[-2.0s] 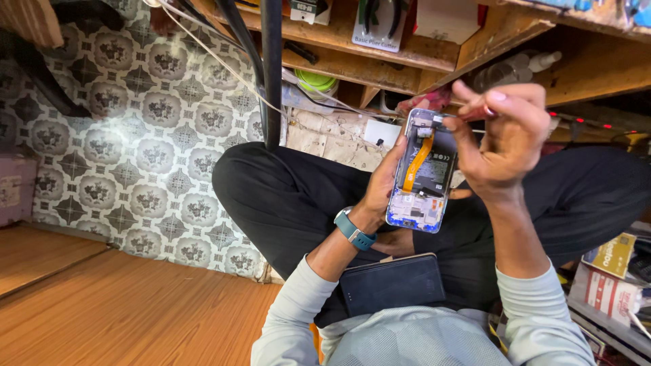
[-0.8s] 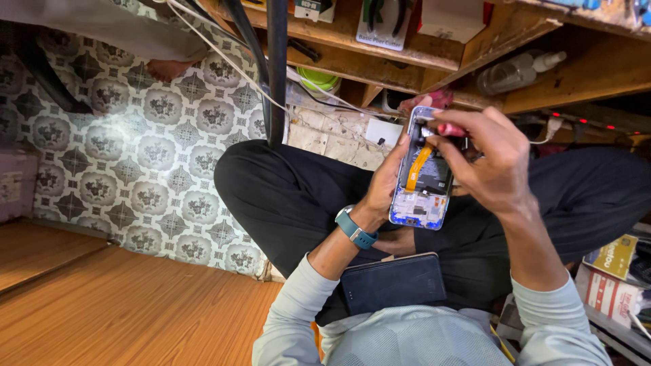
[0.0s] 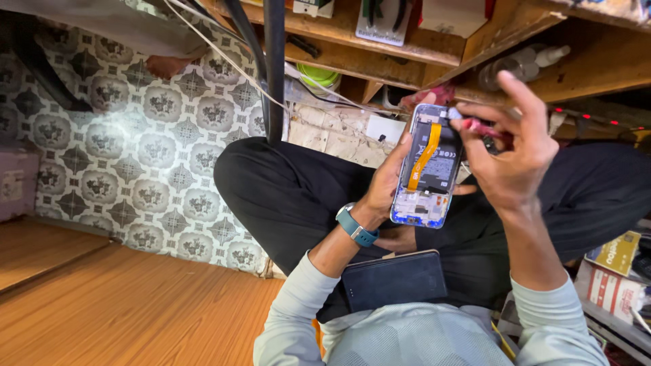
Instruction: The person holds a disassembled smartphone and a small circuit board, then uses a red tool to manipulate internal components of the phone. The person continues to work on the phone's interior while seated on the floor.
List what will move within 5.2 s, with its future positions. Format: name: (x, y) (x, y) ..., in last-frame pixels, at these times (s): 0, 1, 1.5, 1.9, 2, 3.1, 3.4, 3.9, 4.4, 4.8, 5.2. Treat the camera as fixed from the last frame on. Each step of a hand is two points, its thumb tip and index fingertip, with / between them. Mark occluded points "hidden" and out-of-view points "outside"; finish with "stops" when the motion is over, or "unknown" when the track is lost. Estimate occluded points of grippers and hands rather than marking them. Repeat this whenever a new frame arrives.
red precision screwdriver: (486, 132) (576, 106) (541, 109) (525, 110) (526, 109) (488, 115) (493, 110) (494, 104) (492, 111) (498, 96) (523, 91)
small square metal phone component: (454, 114) (436, 146) stops
left hand: (406, 132)/(428, 109) (401, 129)/(447, 107) (399, 130)/(436, 102) (399, 131)/(438, 108) (399, 129)/(439, 108) (397, 131)/(442, 122) (395, 132)/(444, 124) (394, 131)/(430, 103) (392, 129)/(429, 99) (393, 130)/(431, 103) (393, 131)/(428, 98)
right hand: (461, 118)/(515, 78) (543, 109)/(632, 89) (503, 116)/(606, 112) (494, 112)/(582, 101) (491, 109)/(579, 97) (468, 114)/(522, 100) (473, 118)/(528, 98) (498, 103)/(533, 86) (492, 103)/(519, 87) (495, 97)/(542, 76) (492, 102)/(606, 67)

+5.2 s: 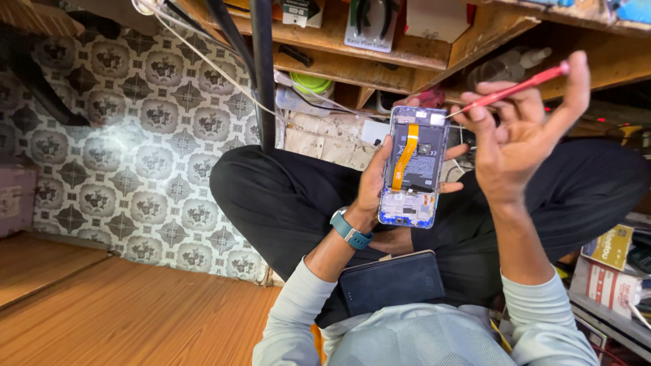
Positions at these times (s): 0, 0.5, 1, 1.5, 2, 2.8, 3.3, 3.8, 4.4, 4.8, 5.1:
red precision screwdriver: (508, 93) (478, 122) (447, 122) (460, 155) (524, 113) (504, 116) (474, 122) (470, 133) (472, 122) (477, 119) (482, 123)
left hand: (383, 135)/(417, 102) (378, 134)/(413, 103) (391, 136)/(424, 124) (384, 133)/(416, 110) (380, 134)/(416, 100) (382, 135)/(412, 102) (385, 133)/(420, 107) (389, 134)/(431, 121) (385, 131)/(433, 119) (384, 131)/(421, 101) (381, 133)/(419, 101)
right hand: (479, 103)/(584, 66) (462, 124)/(470, 118) (448, 123)/(459, 116) (443, 144)/(444, 138) (503, 125)/(596, 105) (488, 118)/(561, 107) (462, 128)/(503, 115) (461, 128)/(495, 118) (465, 127)/(504, 107) (480, 121)/(506, 104) (484, 121)/(514, 103)

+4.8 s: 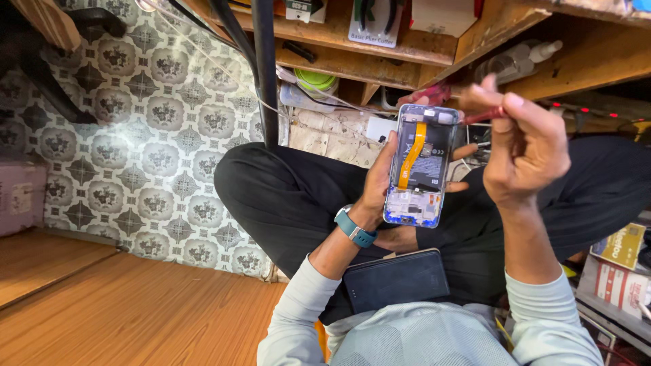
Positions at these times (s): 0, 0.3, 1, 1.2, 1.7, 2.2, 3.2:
red precision screwdriver: (484, 116) (489, 120) (501, 113) (500, 110) (512, 98) (442, 128) (493, 109)
small square metal phone component: (427, 149) (426, 148) (426, 147) (425, 147) (427, 147) (427, 147) (441, 163)
left hand: (388, 128)/(427, 97) (385, 130)/(424, 97) (388, 128)/(429, 103) (387, 130)/(422, 101) (388, 131)/(424, 99) (392, 130)/(419, 102) (409, 141)/(427, 101)
right hand: (486, 117)/(514, 100) (491, 118)/(522, 99) (478, 116)/(544, 91) (476, 117)/(549, 92) (482, 123)/(508, 94) (453, 125)/(459, 117) (473, 112)/(571, 74)

